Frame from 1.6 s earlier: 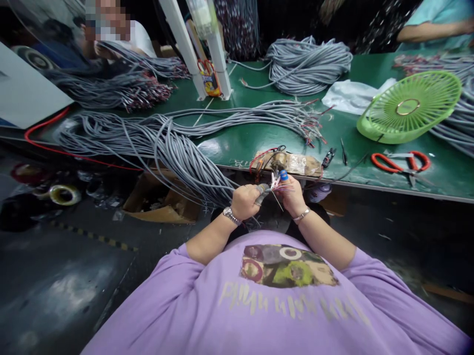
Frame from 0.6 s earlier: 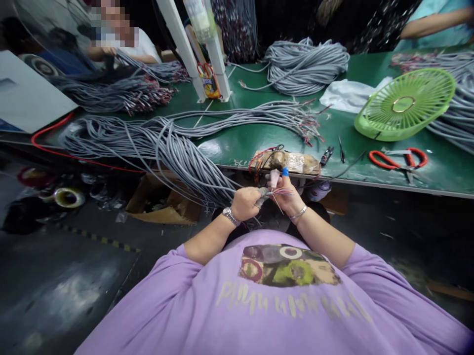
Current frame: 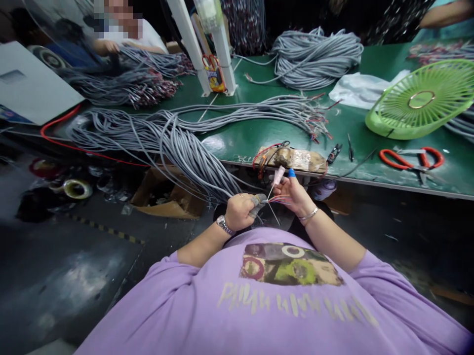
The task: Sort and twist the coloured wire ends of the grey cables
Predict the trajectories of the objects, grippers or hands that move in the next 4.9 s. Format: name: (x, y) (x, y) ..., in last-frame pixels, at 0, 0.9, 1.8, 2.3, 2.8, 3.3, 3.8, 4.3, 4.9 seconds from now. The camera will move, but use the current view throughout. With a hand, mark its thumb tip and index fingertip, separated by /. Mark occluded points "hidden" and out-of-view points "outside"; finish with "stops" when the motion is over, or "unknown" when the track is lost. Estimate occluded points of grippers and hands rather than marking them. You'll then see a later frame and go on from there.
grey cable with coloured wire ends: (262, 202) (268, 195) (242, 189) hidden hidden hidden hidden hidden hidden
grey cable with coloured wire ends: hidden hidden hidden hidden hidden (248, 105) (287, 130) (301, 141) (248, 205)
left hand: (258, 205)/(262, 199) (264, 198)/(266, 195) (249, 186)/(253, 183) (233, 128)/(224, 121) unknown
right hand: (289, 165)/(277, 179) (283, 161)/(277, 173) (309, 157)/(315, 169) (310, 154)/(317, 163) (311, 152)/(319, 162) (312, 152)/(320, 161) (312, 152)/(316, 161) (311, 152)/(313, 160) (303, 162)/(299, 165)

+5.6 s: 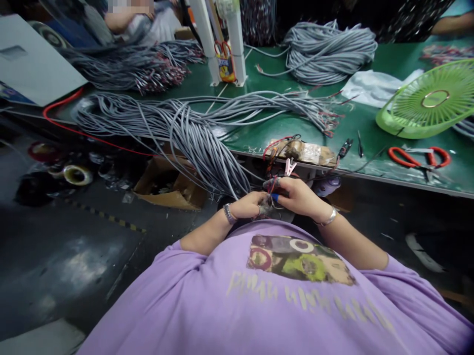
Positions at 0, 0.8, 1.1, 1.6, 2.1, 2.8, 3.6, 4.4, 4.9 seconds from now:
grey cable with coloured wire ends: (267, 201) (267, 195) (267, 192) (275, 192) (281, 185) (277, 180) (276, 181) (258, 185) (260, 182)
left hand: (276, 215)/(269, 210) (268, 202)/(267, 201) (267, 203)/(268, 196) (278, 197)/(274, 201) (276, 191)/(281, 184) (270, 186)/(274, 178) (275, 181)/(275, 173) (258, 185)/(260, 188) (258, 184)/(263, 189)
right hand: (276, 196)/(266, 191) (274, 196)/(271, 193) (277, 190)/(277, 193) (291, 179)/(290, 177) (289, 186)/(292, 185) (298, 194)/(302, 194) (273, 200)/(276, 207) (258, 181)/(262, 178) (292, 169)/(299, 178)

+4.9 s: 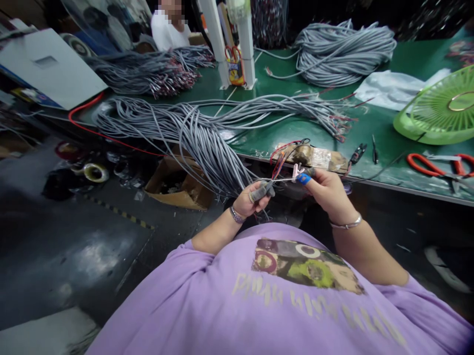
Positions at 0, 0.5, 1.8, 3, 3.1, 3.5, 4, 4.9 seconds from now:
left hand: (264, 190)/(270, 194) (262, 191)/(269, 196) (268, 198)/(267, 195) (260, 188)/(264, 190) (261, 190)/(264, 192) (265, 200)/(269, 200) (269, 200)/(270, 199) (275, 195)/(272, 192)
right hand: (301, 176)/(308, 184) (275, 188)/(281, 167) (279, 191)/(272, 185) (283, 195)/(283, 189) (275, 193)/(279, 186) (301, 173)/(302, 172) (279, 196)/(283, 190) (278, 198)/(279, 194)

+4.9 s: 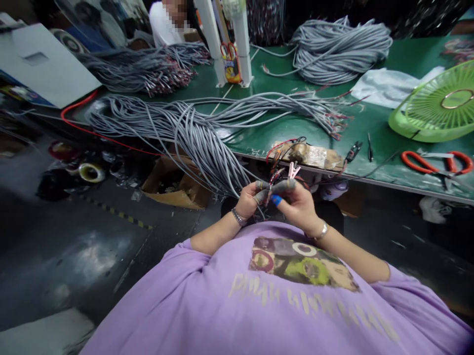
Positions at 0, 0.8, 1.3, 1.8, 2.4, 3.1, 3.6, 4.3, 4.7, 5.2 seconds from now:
grey cable with coloured wire ends: (267, 191) (262, 195) (271, 185) (279, 180) (284, 184) (274, 200) (279, 184) (282, 187) (270, 197) (277, 200)
left hand: (270, 193)/(268, 190) (259, 198)/(264, 200) (272, 190)/(274, 188) (281, 182)/(282, 181) (286, 188)/(285, 187) (275, 204)/(279, 201) (280, 185)/(283, 182) (282, 189)/(284, 188) (269, 201)/(272, 198) (272, 203)/(279, 201)
right hand: (273, 196)/(275, 192) (271, 195)/(269, 198) (314, 172)/(310, 185) (301, 161)/(297, 176) (303, 156)/(293, 172) (308, 162)/(294, 175) (299, 161)/(294, 175) (307, 159)/(292, 171) (311, 176)/(300, 178) (299, 204)/(294, 194)

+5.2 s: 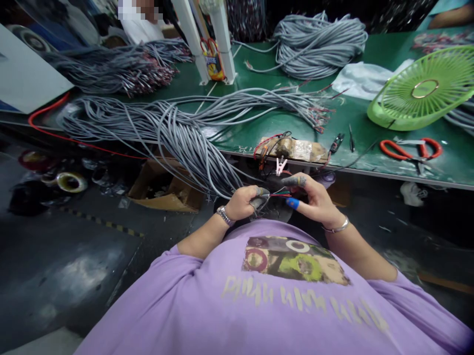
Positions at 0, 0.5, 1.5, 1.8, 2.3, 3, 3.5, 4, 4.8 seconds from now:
grey cable with coloured wire ends: (266, 196) (264, 194) (263, 201) (262, 203) (266, 199) (265, 182) (269, 176) (272, 178) (267, 203)
left hand: (261, 199)/(268, 197) (260, 196)/(260, 192) (262, 207)/(261, 208) (263, 207)/(260, 208) (268, 206)/(265, 205) (263, 185)/(264, 183) (272, 176)/(271, 178) (277, 180)/(272, 182) (264, 204)/(266, 203)
right hand: (286, 198)/(282, 188) (282, 193)/(280, 193) (271, 204)/(271, 196) (290, 173)/(290, 175) (267, 201)/(274, 203) (295, 164)/(289, 174) (283, 154)/(279, 168) unknown

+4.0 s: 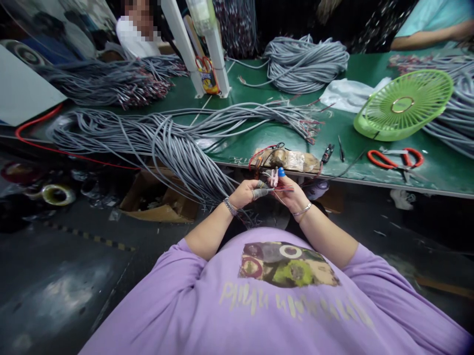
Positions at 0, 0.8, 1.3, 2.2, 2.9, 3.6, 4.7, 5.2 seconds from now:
grey cable with coloured wire ends: (267, 189) (263, 214) (263, 188) (263, 211) hidden hidden hidden hidden
grey cable with coloured wire ends: hidden hidden hidden hidden hidden (198, 27) (239, 202) (251, 209)
left hand: (272, 191)/(268, 193) (260, 216)/(262, 215) (266, 191)/(265, 190) (262, 214)/(262, 213) (238, 141)/(239, 135) (207, 49)/(206, 49) (238, 210)/(238, 214) (254, 212)/(249, 208)

